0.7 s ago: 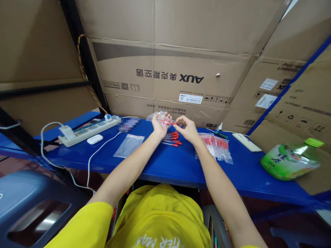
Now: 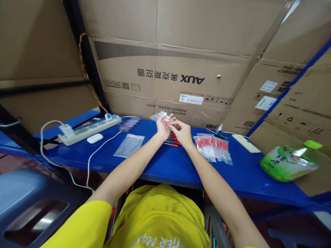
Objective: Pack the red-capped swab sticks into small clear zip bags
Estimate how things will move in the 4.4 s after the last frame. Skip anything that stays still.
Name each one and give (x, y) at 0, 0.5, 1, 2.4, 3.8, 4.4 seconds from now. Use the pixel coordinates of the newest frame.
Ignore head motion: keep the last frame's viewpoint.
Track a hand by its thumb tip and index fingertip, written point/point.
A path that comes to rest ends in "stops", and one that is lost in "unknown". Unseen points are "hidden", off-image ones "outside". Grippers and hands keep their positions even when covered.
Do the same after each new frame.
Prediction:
clear zip bag: (162, 118) (159, 117) (155, 118) (164, 119) (154, 114) (160, 116)
red-capped swab stick: hidden hidden (168, 138) (172, 122) hidden hidden
left hand: (166, 116)/(168, 112) (159, 114)/(160, 110) (154, 112)/(154, 111) (165, 115)/(168, 113) (154, 111)/(155, 109) (164, 111)/(159, 107)
right hand: (171, 126)/(170, 126) (170, 139)/(174, 139) (174, 142)/(173, 142) (174, 124)/(172, 119) (175, 136)/(173, 133) (174, 133)/(175, 134)

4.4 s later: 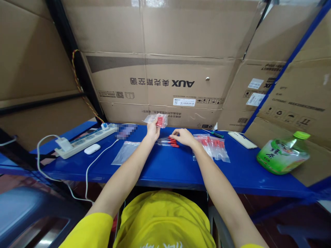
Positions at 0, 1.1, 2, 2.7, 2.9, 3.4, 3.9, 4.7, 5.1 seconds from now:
clear zip bag: (156, 121) (173, 129) (175, 132) (176, 131) (175, 129) (173, 128) (174, 131) stops
left hand: (158, 116)/(154, 113) (169, 116)/(170, 117) (162, 113)/(167, 119) (169, 117)/(170, 121) (169, 117)/(170, 121) (172, 119)/(171, 121) (175, 121)/(175, 122) stops
right hand: (170, 136)/(171, 137) (179, 120)/(178, 122) (180, 118)/(183, 124) (182, 117)/(185, 123) (182, 117)/(183, 122) (180, 119)/(181, 121) (176, 122)/(177, 123) stops

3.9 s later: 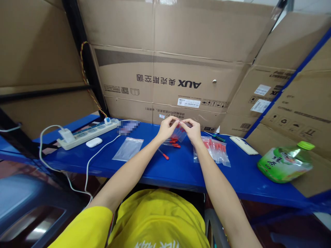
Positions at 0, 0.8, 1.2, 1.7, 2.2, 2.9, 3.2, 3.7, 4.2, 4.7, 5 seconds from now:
clear zip bag: (177, 131) (176, 131) (176, 131) (175, 131) (175, 130) (179, 129) (183, 131) (185, 136) (195, 142) (188, 141) (189, 140)
left hand: (179, 121)/(179, 122) (179, 119)/(178, 122) (179, 120)/(178, 121) (178, 120)/(176, 122) (178, 120)/(178, 122) (174, 116)/(174, 120) (177, 119)/(177, 121) (178, 126)/(176, 128) (178, 132)/(177, 132) (179, 148)/(179, 146) (175, 130)/(176, 130)
right hand: (180, 122)/(181, 124) (179, 122)/(180, 124) (180, 122)/(181, 123) (182, 120)/(182, 123) (181, 120)/(182, 123) (186, 119)/(187, 122) (189, 118)/(190, 122) (192, 123)/(190, 124) (201, 130)/(201, 131) (197, 128)/(195, 128) (182, 133)/(180, 134)

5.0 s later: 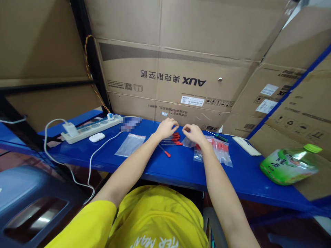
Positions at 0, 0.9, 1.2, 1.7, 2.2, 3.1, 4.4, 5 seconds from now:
clear zip bag: (130, 145) (130, 145) (130, 145) (136, 147) (155, 142) (155, 124) (161, 127) (154, 131)
left hand: (177, 128)/(178, 128) (148, 130)/(147, 128) (144, 138)/(142, 139) (143, 134)/(142, 135) (159, 131)/(160, 133) (162, 130)/(162, 134) (158, 124)/(162, 125) (145, 122)/(148, 122)
right hand: (184, 131)/(182, 132) (165, 147)/(160, 145) (164, 147)/(161, 145) (163, 145)/(160, 142) (161, 133)/(161, 135) (163, 128)/(162, 133) (165, 125)/(164, 124) (164, 129)/(165, 132)

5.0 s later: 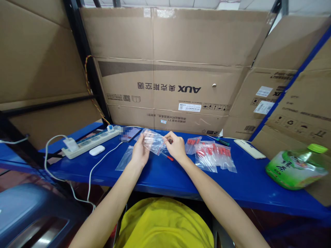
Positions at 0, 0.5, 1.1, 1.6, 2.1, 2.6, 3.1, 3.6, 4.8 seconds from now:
clear zip bag: (153, 141) (152, 139) (139, 140) (135, 140) (146, 139) (149, 139) (144, 144) (142, 144) (146, 142)
red-capped swab stick: (167, 156) (167, 156) (163, 155) (160, 142) (155, 143) (152, 142) hidden hidden hidden
red-capped swab stick: hidden hidden hidden hidden hidden hidden (169, 148) (170, 147) (157, 144)
left hand: (144, 132)/(147, 132) (147, 132)/(151, 132) (135, 134)/(137, 135) (128, 136)/(133, 136) (151, 136)/(149, 132) (155, 139)/(156, 130) (148, 139)/(146, 138) (145, 139)/(144, 138) (153, 140)/(154, 135)
right hand: (163, 138)/(165, 141) (162, 138)/(168, 144) (170, 162)/(173, 159) (169, 145)/(170, 145) (160, 145)/(160, 143) (159, 145)/(159, 146) (175, 148)/(175, 148) (181, 150)/(177, 150) (159, 148)/(156, 146)

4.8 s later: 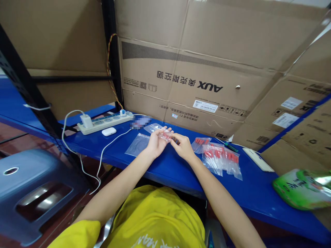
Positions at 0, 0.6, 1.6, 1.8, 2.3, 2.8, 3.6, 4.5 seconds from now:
clear zip bag: (159, 132) (157, 131) (149, 129) (148, 130) (143, 133) (151, 131) (157, 130) (155, 133)
red-capped swab stick: (168, 136) (161, 133) hidden hidden hidden hidden hidden hidden
red-capped swab stick: hidden hidden hidden hidden (168, 136) (160, 135) (162, 134) hidden
left hand: (165, 132)/(166, 126) (161, 130)/(160, 124) (148, 125)/(150, 121) (147, 126)/(148, 122) (141, 127)/(143, 127) (154, 127)/(155, 122) (162, 130)/(165, 123) (157, 130)/(158, 126)
right hand: (169, 140)/(167, 138) (169, 137)/(172, 143) (155, 149)/(156, 143) (158, 146)/(158, 145) (178, 136)/(173, 138) (164, 139)/(165, 137) (166, 137)/(164, 137) (185, 145)/(184, 144)

